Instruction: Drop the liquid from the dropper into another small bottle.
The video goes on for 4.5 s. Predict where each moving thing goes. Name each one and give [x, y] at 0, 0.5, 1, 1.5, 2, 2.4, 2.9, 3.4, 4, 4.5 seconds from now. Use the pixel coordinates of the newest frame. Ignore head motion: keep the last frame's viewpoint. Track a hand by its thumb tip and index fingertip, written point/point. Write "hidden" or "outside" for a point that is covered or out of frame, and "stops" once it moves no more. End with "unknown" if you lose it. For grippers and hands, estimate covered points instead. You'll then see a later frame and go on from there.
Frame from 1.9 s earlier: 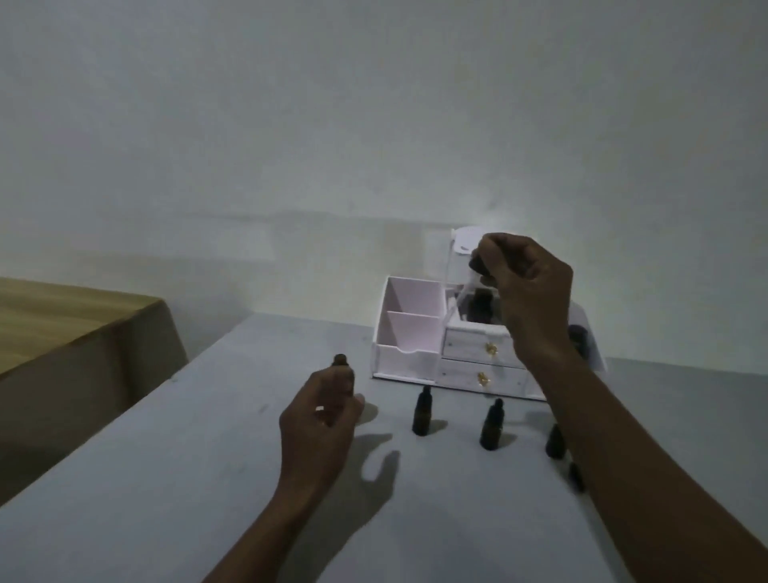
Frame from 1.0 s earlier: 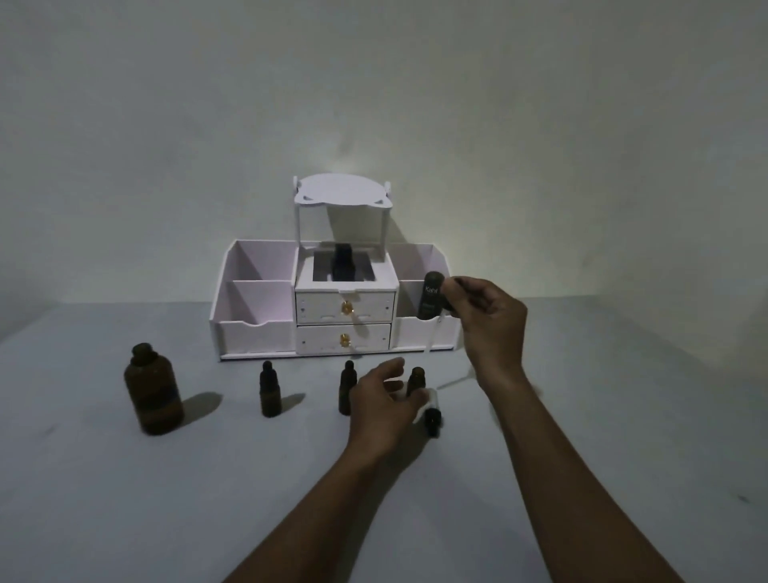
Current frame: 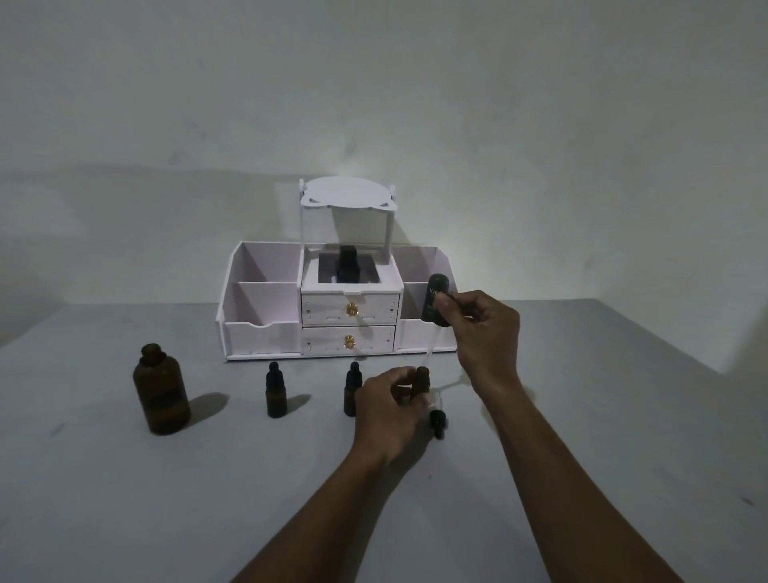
large black dropper cap with glass pipette: [442, 315] [437, 318] [437, 317] [460, 295] [296, 257] [186, 270] [174, 275] [151, 303] [154, 351] [150, 346]
left hand: [431, 392]/[416, 365] [427, 392]/[416, 367] [422, 392]/[419, 367] [417, 396]/[405, 359] [116, 369]/[98, 342] [152, 392]/[137, 356] [157, 390]/[147, 364] [159, 387]/[147, 363] [158, 384]/[147, 362] [149, 404]/[114, 358]
right hand: [439, 297]/[443, 295] [437, 297]/[439, 298] [435, 298]/[439, 296] [460, 278]/[467, 270] [305, 250]/[310, 234] [180, 251]/[186, 236] [167, 256]/[176, 242] [139, 285]/[148, 270] [139, 334]/[143, 318] [264, 362]/[266, 343]

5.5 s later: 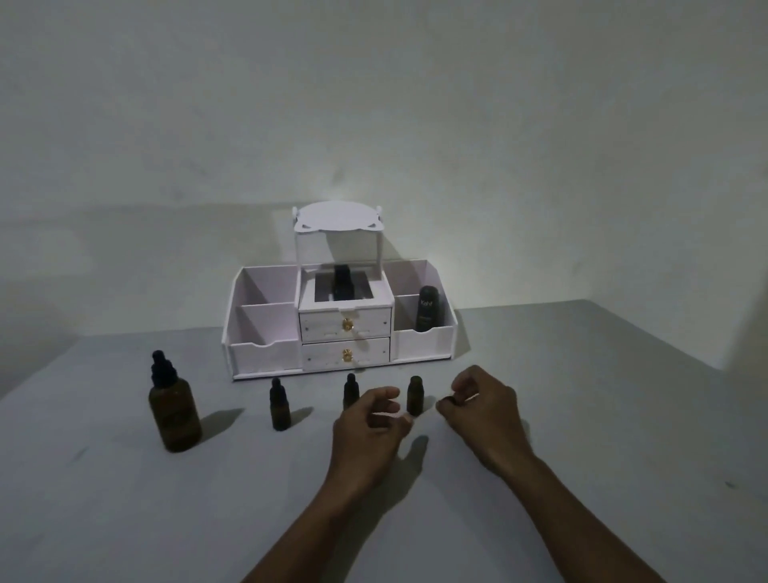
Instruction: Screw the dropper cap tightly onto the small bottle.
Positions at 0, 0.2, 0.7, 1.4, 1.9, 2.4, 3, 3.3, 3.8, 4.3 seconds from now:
small black dropper cap with glass pipette: hidden hidden [456, 346] [421, 367] [417, 377] stops
left hand: [408, 416]/[399, 389] [418, 403]/[395, 371] [435, 396]/[423, 376] [428, 395]/[427, 375] [423, 397]/[428, 384] [426, 400]/[434, 383] [426, 399]/[430, 381] stops
right hand: [438, 400]/[452, 390] [446, 363]/[455, 354] [446, 355]/[448, 334] [415, 373]/[416, 354] [404, 382]/[415, 361] [415, 380]/[416, 357] [410, 378]/[420, 365] [417, 379]/[417, 366] [412, 380]/[419, 367] [418, 377]/[419, 363]

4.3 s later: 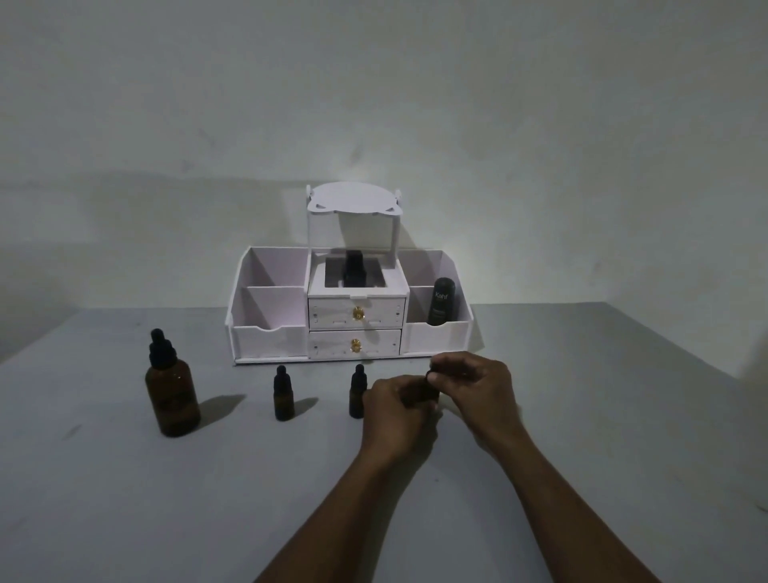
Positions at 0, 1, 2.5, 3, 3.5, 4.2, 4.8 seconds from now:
left hand: [437, 395]/[441, 379] [140, 412]/[131, 387] [178, 405]/[165, 377] stops
right hand: [431, 374]/[433, 359] [286, 374]/[281, 356] [141, 349]/[151, 314] [162, 348]/[156, 314] [161, 351]/[151, 317] [157, 350]/[158, 318] [157, 354]/[158, 331]

